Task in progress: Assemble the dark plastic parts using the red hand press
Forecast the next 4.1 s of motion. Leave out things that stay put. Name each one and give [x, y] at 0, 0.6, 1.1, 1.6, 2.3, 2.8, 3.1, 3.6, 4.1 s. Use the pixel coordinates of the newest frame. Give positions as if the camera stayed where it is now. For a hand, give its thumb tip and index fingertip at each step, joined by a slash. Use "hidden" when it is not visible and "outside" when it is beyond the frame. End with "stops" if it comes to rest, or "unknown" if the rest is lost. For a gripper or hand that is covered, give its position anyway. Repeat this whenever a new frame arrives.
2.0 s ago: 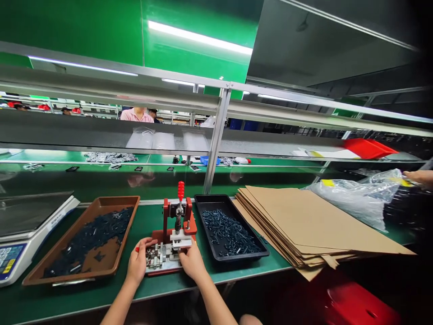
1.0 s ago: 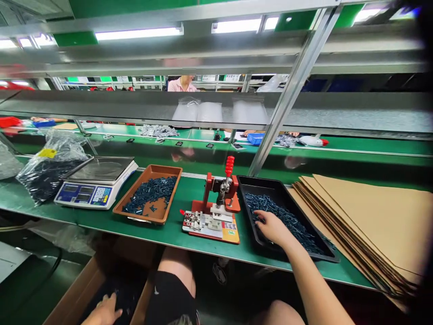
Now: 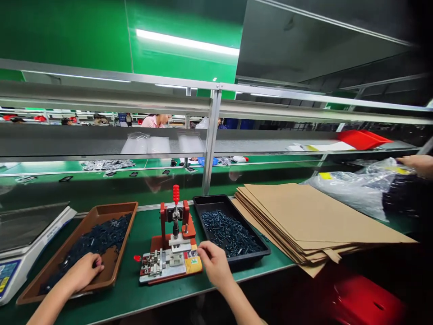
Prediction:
flat dark plastic piece: [97, 264] [90, 248] [167, 255] hidden hidden hidden hidden hidden hidden
left hand: [102, 265]/[97, 269] [94, 251]/[92, 244] [168, 258]/[170, 259] [172, 256]/[174, 255] [175, 266]/[175, 260] [175, 266]/[176, 259] [175, 265]/[175, 259] [144, 243]/[142, 233] [157, 231]/[155, 221]
right hand: [199, 247]/[197, 252] [191, 257]/[188, 255] [192, 257]/[190, 256] [192, 256]/[189, 257] [183, 255]/[179, 251] [180, 257]/[176, 254] [181, 257]/[175, 252] [181, 257]/[174, 251] [182, 253]/[176, 250]

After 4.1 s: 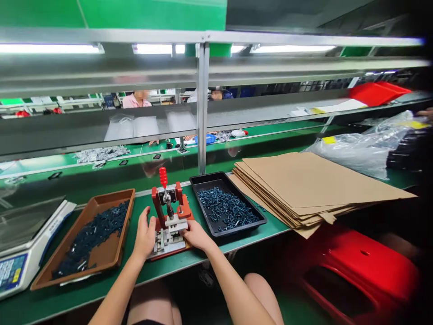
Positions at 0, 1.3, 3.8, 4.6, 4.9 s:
left hand: [152, 215]/[150, 206] [150, 208]/[146, 198] [105, 242]/[103, 242] [105, 236]/[104, 237] [98, 231]/[100, 228]
right hand: [181, 231]/[175, 229] [183, 230]/[176, 227] [214, 219]/[208, 219] [189, 241]/[185, 241] [190, 236]/[187, 236]

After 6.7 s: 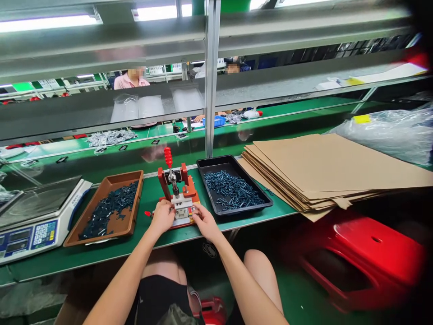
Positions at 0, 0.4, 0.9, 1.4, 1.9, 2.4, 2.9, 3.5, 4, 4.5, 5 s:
red ribbed press lever: [168, 157] [168, 157] [168, 157] [168, 157] [168, 157] [168, 157] [168, 157] [172, 181] [172, 180] [168, 156] [170, 157]
left hand: [173, 209]/[175, 209] [178, 211]/[180, 209] [180, 220]/[181, 213] [180, 218]/[181, 216] [180, 219]/[181, 217] [172, 211]/[160, 196] [169, 175]/[156, 159] [184, 189]/[178, 175] [178, 186]/[178, 179] [167, 165]/[166, 156] [149, 206]/[158, 205]
right hand: [193, 215]/[190, 206] [194, 214]/[191, 212] [185, 212]/[181, 207] [183, 215]/[180, 212] [185, 212]/[178, 208] [185, 210]/[180, 205] [186, 209]/[182, 207] [191, 212]/[183, 209] [190, 211]/[182, 207] [189, 209]/[184, 207] [184, 212]/[180, 204]

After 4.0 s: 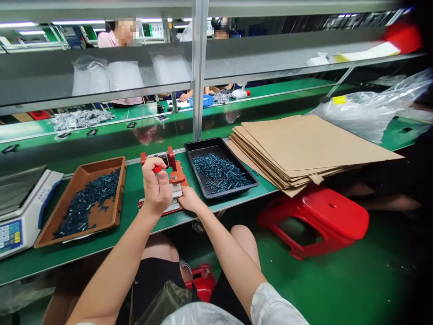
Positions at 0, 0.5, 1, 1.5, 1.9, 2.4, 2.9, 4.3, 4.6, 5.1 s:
red ribbed press lever: [156, 168] [150, 140] stops
small red toggle clamp handle: [140, 205] [135, 205] [130, 204] stops
flat dark plastic piece: hidden hidden hidden [169, 220] [127, 281] hidden hidden hidden hidden hidden
flat dark plastic piece: hidden hidden hidden hidden hidden hidden [105, 208] [160, 196] [164, 198] hidden
thin dark plastic pin: hidden hidden hidden hidden hidden hidden [209, 184] [183, 202] [183, 202] [179, 198]
left hand: [163, 174]/[164, 166] [149, 151]/[148, 140] [134, 196]/[144, 194] [147, 229]/[139, 219] [122, 275]/[129, 282] [96, 243]/[99, 237] [108, 210]/[110, 208] [164, 197]/[165, 197] [168, 198]/[170, 197] [170, 205]/[170, 197]
right hand: [179, 198]/[170, 194] [178, 196]/[172, 195] [173, 199]/[167, 191] [173, 220]/[168, 219] [179, 226]/[172, 223] [209, 187]/[206, 183] [211, 187]/[208, 187] [184, 205]/[181, 203] [185, 204]/[181, 203] [178, 197]/[177, 197]

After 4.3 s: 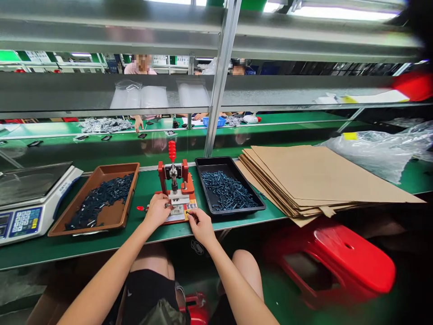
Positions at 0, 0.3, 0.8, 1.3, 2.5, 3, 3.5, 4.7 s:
red ribbed press lever: [172, 151] [172, 151] [172, 151] [172, 151] [172, 151] [172, 151] [173, 179] [171, 151]
left hand: [171, 205]/[172, 206] [175, 207]/[177, 206] [175, 214]/[177, 207] [176, 214]/[177, 208] [148, 196]/[148, 187] [161, 181]/[153, 167] [186, 189]/[179, 174] [140, 203]/[140, 200]
right hand: [190, 216]/[187, 214] [191, 215]/[188, 214] [185, 208]/[184, 208] [180, 208]/[176, 205] stops

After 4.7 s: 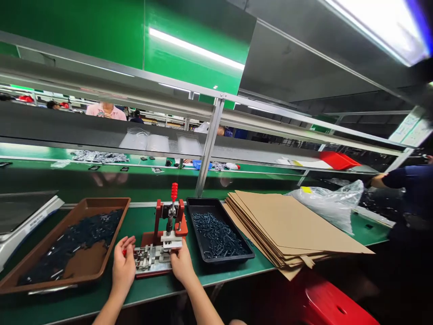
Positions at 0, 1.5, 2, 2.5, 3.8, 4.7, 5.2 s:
flat dark plastic piece: hidden hidden hidden [64, 253] [53, 240] [157, 247] hidden
thin dark plastic pin: hidden hidden hidden hidden [213, 229] [185, 258] [182, 257]
right hand: [173, 250]/[168, 242] [203, 238]/[197, 232] [200, 248]/[193, 241] [202, 243]/[197, 229] [218, 230]/[211, 228] [187, 262]/[182, 261] [184, 260]/[179, 255]

